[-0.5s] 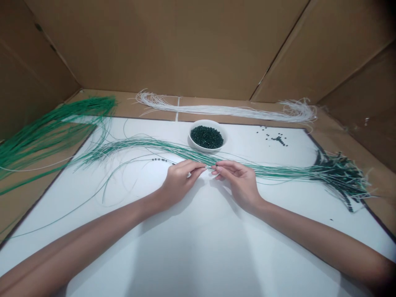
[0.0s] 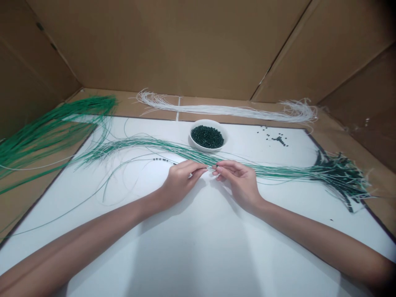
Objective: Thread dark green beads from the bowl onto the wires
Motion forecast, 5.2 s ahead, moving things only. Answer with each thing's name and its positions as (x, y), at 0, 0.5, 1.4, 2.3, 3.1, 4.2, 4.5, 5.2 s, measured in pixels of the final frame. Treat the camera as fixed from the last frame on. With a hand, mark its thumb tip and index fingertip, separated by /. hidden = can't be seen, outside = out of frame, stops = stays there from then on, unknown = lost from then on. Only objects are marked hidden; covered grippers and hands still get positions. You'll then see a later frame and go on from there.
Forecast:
small dark green bead: (215, 167) (213, 168) (212, 169) (213, 169) (209, 173) hidden hidden hidden
right hand: (218, 169)/(217, 165) (217, 170)/(216, 168) (214, 175)/(213, 170) (214, 174)/(213, 172) (215, 176)/(212, 176) (220, 177)/(215, 180) (222, 176)/(216, 179) (222, 170)/(217, 172)

